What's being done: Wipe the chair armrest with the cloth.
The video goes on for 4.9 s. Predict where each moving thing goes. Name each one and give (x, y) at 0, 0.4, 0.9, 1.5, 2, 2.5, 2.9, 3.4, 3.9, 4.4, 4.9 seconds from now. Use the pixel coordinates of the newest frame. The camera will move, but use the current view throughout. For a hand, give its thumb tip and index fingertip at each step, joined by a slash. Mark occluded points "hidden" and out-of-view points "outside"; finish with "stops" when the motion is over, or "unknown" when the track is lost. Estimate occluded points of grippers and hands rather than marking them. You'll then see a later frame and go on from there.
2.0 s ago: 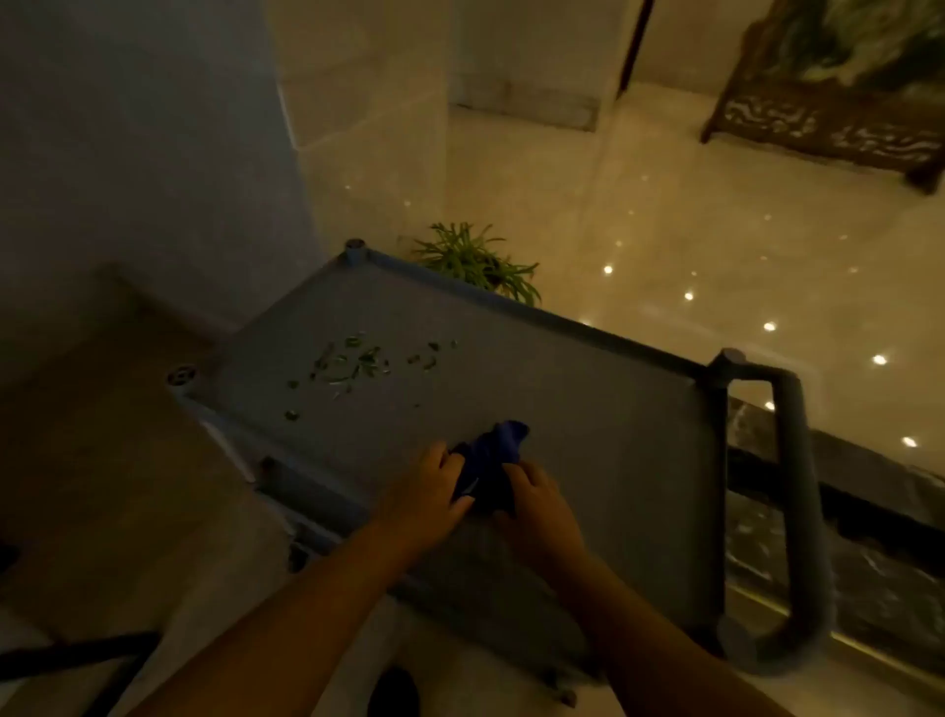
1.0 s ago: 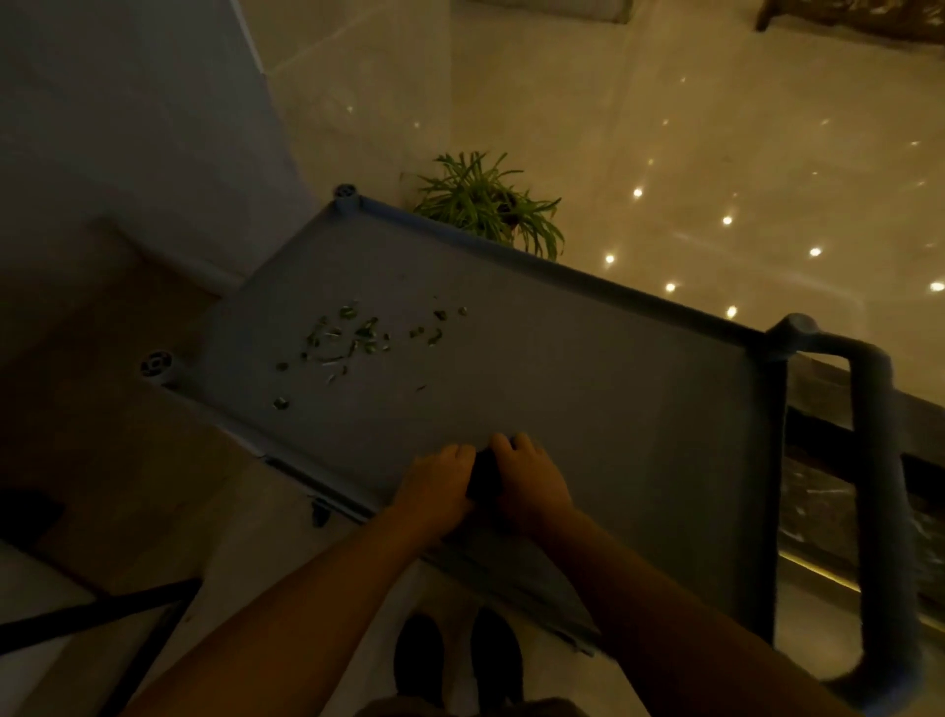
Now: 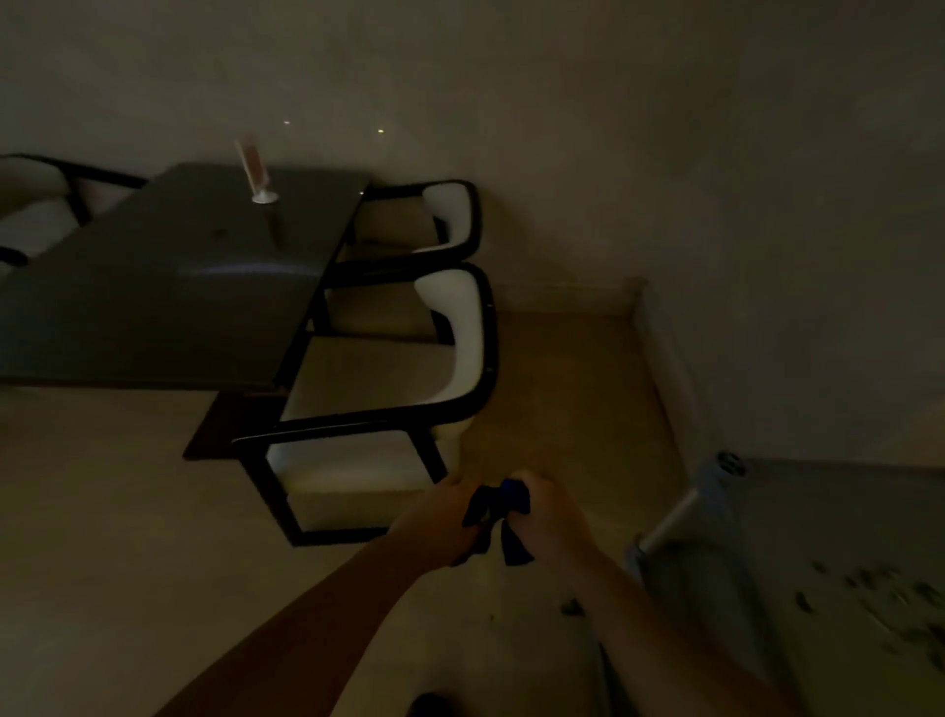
dark blue cloth: (496, 514) (474, 460) (491, 384) (486, 395) (493, 344) (480, 268) (477, 267) (490, 322) (486, 387) (492, 374) (490, 292)
left hand: (476, 512)/(474, 508) (469, 447)/(466, 439) (468, 384)/(474, 373) (467, 392)/(468, 382) (485, 334)/(481, 326) (466, 258)/(466, 256) (464, 266)/(467, 261) (481, 332)/(481, 322) (468, 399)/(474, 388) (476, 366)/(481, 357) (470, 287)/(474, 280)
right hand: (509, 503)/(504, 487) (482, 445)/(481, 435) (499, 378)/(502, 368) (487, 385)/(501, 384) (496, 329)/(504, 329) (486, 259)/(490, 258) (480, 258)/(483, 261) (494, 319)/(499, 316) (490, 380)/(494, 374) (497, 355)/(504, 356) (492, 277)/(494, 279)

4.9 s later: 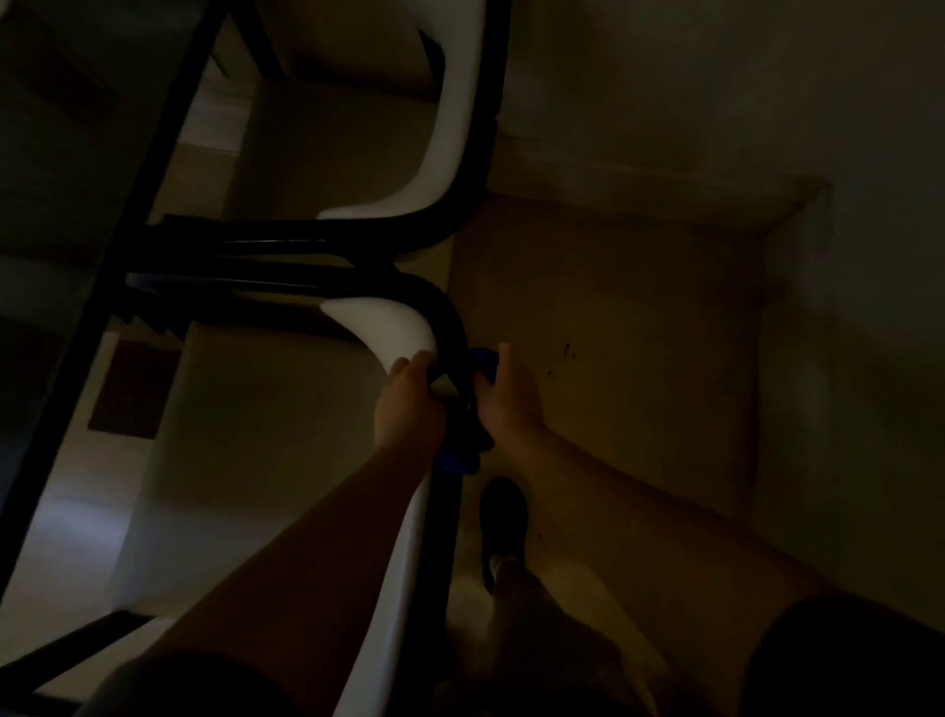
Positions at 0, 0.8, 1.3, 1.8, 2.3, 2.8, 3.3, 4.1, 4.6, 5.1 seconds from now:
dark blue cloth: (464, 405) (482, 478) (504, 514) (570, 284) (545, 188) (488, 172) (494, 73) outside (483, 153) (486, 123)
left hand: (416, 392)/(434, 361) (410, 469)/(417, 478) (438, 495)/(440, 516) (528, 273)/(530, 269) (529, 161)/(510, 175) unknown
right hand: (476, 365)/(484, 353) (495, 440)/(508, 442) (529, 475)/(539, 467) (592, 251)/(600, 254) (556, 161)/(566, 168) (491, 148)/(512, 141) (502, 56)/(534, 54) outside (491, 146)/(502, 135) (498, 114)/(524, 115)

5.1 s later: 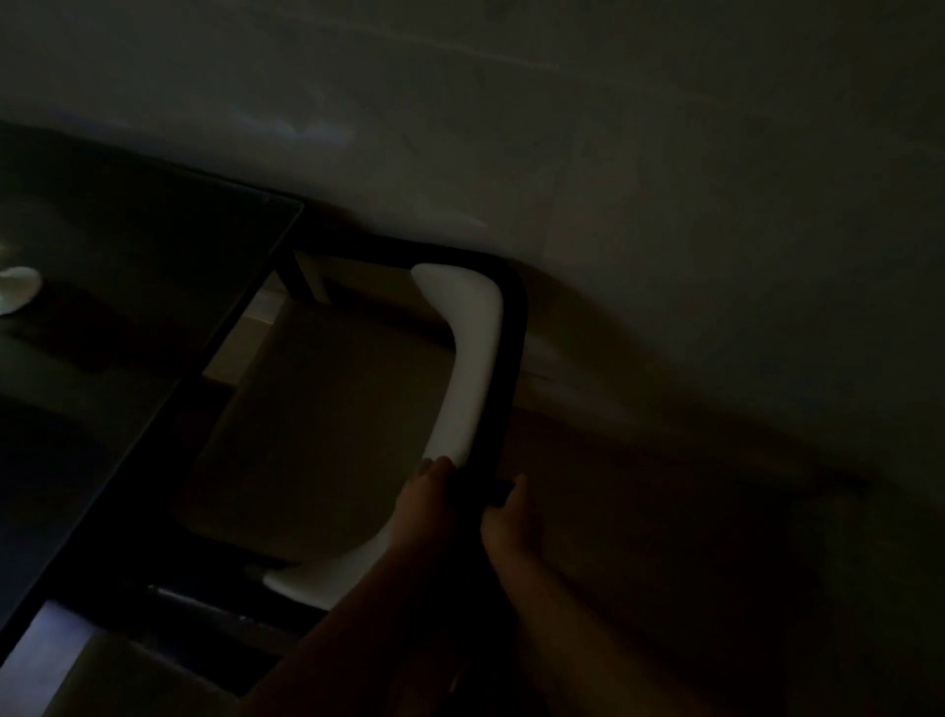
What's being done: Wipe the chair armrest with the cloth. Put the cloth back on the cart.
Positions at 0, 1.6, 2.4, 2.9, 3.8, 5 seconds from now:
dark blue cloth: (472, 510) outside hidden hidden hidden hidden
left hand: (462, 484)/(457, 483) outside unknown
right hand: (488, 495)/(520, 479) outside unknown

